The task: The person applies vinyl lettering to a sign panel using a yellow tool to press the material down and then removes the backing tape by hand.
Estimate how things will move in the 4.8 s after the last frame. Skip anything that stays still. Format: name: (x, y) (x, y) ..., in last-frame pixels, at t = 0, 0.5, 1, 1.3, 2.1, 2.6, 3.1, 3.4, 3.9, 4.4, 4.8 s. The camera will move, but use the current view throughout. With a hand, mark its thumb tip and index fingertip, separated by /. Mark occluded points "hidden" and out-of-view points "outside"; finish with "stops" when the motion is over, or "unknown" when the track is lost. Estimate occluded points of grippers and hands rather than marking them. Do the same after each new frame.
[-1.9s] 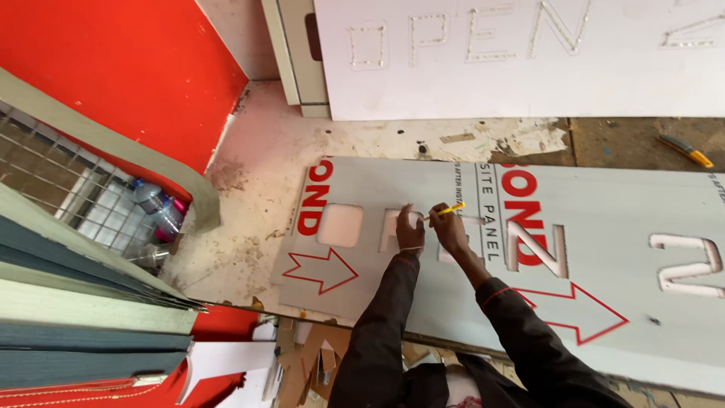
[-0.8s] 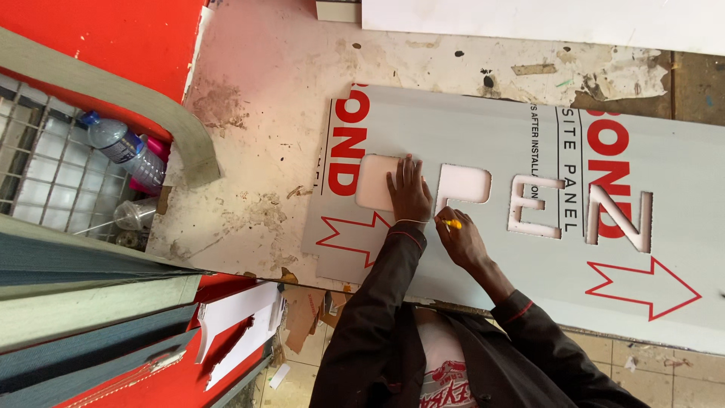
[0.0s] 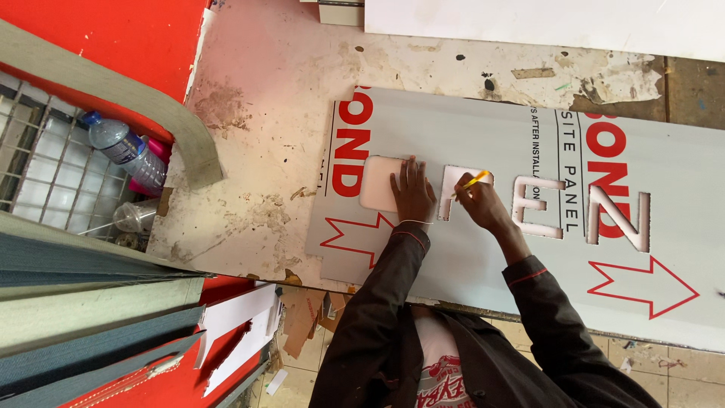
yellow pen: (471, 182) (475, 158) (507, 180) (483, 189) (471, 195) (400, 154) (373, 157) (371, 199) (416, 178) (405, 137) (370, 161)
left hand: (426, 178)/(425, 161) (426, 179)/(425, 162) (425, 181)/(423, 164) (425, 181)/(423, 164) (422, 180)/(421, 163) (352, 170)/(340, 155) (348, 170)/(344, 159) stops
right hand: (451, 186)/(455, 191) (454, 162)/(456, 166) (493, 186)/(497, 192) (468, 194)/(472, 197) (451, 196)/(450, 195) (383, 159)/(384, 162) (360, 161)/(367, 162) (356, 201)/(364, 205) (402, 190)/(416, 199) (397, 149)/(405, 153) (356, 167)/(363, 169)

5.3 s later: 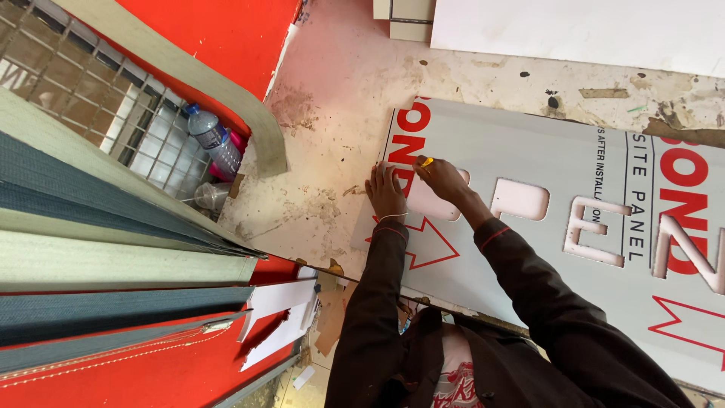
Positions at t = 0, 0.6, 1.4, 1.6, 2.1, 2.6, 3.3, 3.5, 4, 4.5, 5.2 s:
yellow pen: (426, 163) (454, 150) (424, 199) (414, 177) (466, 155) (455, 225) (581, 302) (605, 293) outside outside outside
left hand: (395, 173)/(395, 163) (394, 174)/(393, 165) (394, 176)/(393, 166) (394, 175)/(392, 166) (395, 176)/(394, 167) (395, 175)/(398, 166) (567, 267)/(572, 256) (592, 252)/(587, 246) outside outside outside
right hand: (408, 169)/(420, 180) (435, 157)/(441, 157) (417, 209)/(423, 211) (398, 187)/(408, 207) (447, 158)/(453, 166) (436, 233)/(426, 237) (590, 291)/(600, 321) (621, 309)/(627, 330) outside outside outside

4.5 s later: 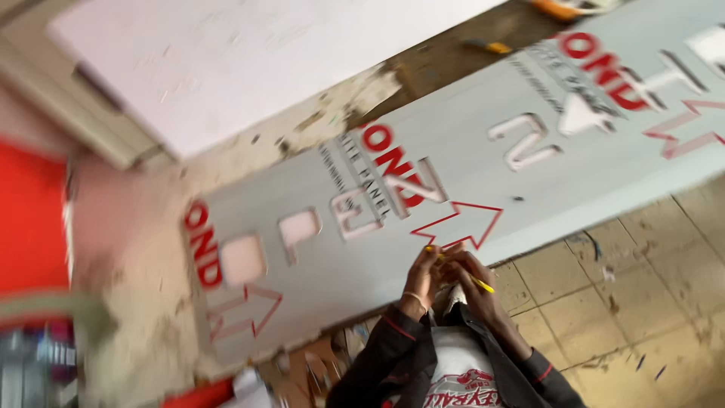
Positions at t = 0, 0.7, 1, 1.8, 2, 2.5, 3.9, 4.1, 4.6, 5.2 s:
yellow pen: (464, 272) (507, 239) (578, 231) outside outside (669, 118) outside outside outside outside
small yellow and grey utility knife: (488, 46) (488, 46) (488, 46) (488, 46) (488, 46) (488, 46) (488, 46) (488, 46) (476, 40) outside
left hand: (438, 242)/(442, 246) (484, 226)/(490, 227) (559, 221)/(554, 221) (719, 193)/(692, 197) (721, 141)/(707, 146) (634, 107)/(635, 114) outside outside/(722, 70) (707, 85)/(701, 90) (713, 60)/(706, 69)
right hand: (450, 262)/(442, 260) (507, 237)/(498, 237) (590, 248)/(577, 244) (689, 198)/(686, 217) (697, 149)/(689, 165) (650, 61)/(639, 69) outside outside (474, 61)/(472, 47) outside

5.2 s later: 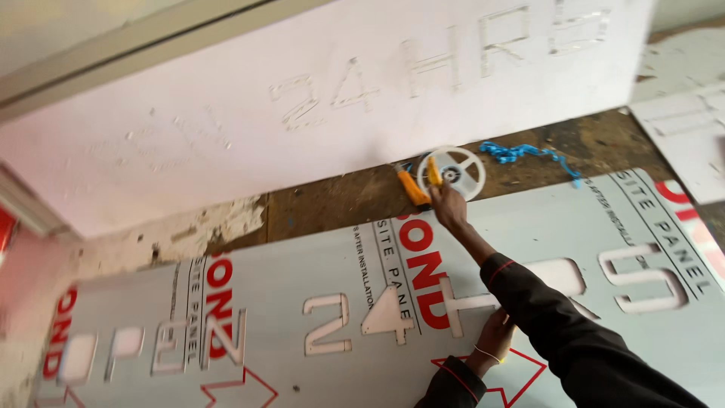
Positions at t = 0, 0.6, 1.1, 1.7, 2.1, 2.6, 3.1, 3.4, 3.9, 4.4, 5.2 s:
yellow pen: (515, 344) (509, 331) (503, 201) (514, 186) (556, 180) outside outside outside stops
small yellow and grey utility knife: (434, 172) (429, 179) outside outside outside outside outside stops
large orange utility knife: (412, 187) (425, 187) (704, 239) outside outside stops
white plastic reel: (451, 175) (456, 170) (490, 179) (485, 178) (532, 170) outside outside outside stops
curly blue backing tape: (519, 153) (519, 153) (519, 153) (519, 153) (519, 153) (519, 153) (519, 153) (519, 153) (519, 153) (575, 194) (671, 316)
left hand: (520, 308)/(526, 308) (506, 306)/(514, 316) (512, 202)/(500, 190) (512, 189)/(499, 183) (540, 190)/(548, 177) outside outside outside/(719, 266) (710, 350)/(706, 339) (514, 378)/(502, 366) (690, 351)/(699, 351)
right hand: (430, 185)/(438, 185) (434, 188)/(438, 179) (709, 264)/outside outside outside outside outside outside (647, 219)/(652, 211) (579, 213)/(580, 220) (691, 263)/(636, 275)

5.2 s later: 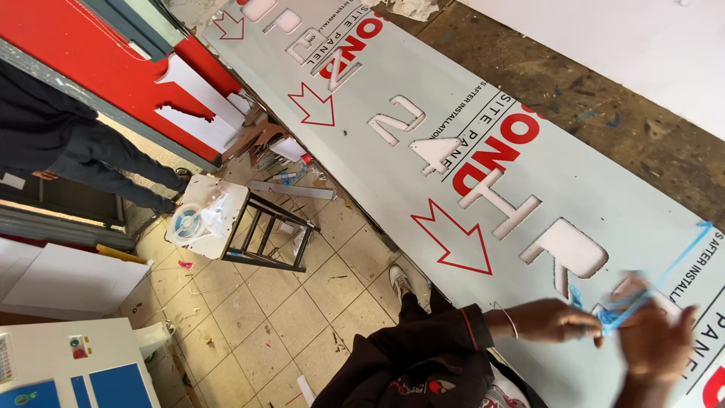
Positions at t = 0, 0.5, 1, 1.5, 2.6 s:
curly blue backing tape: (617, 312) (606, 322) (591, 305) (571, 327) outside
left hand: (596, 326)/(601, 340) (595, 304)/(603, 316) (598, 267)/(614, 279) (574, 351)/(571, 331) outside

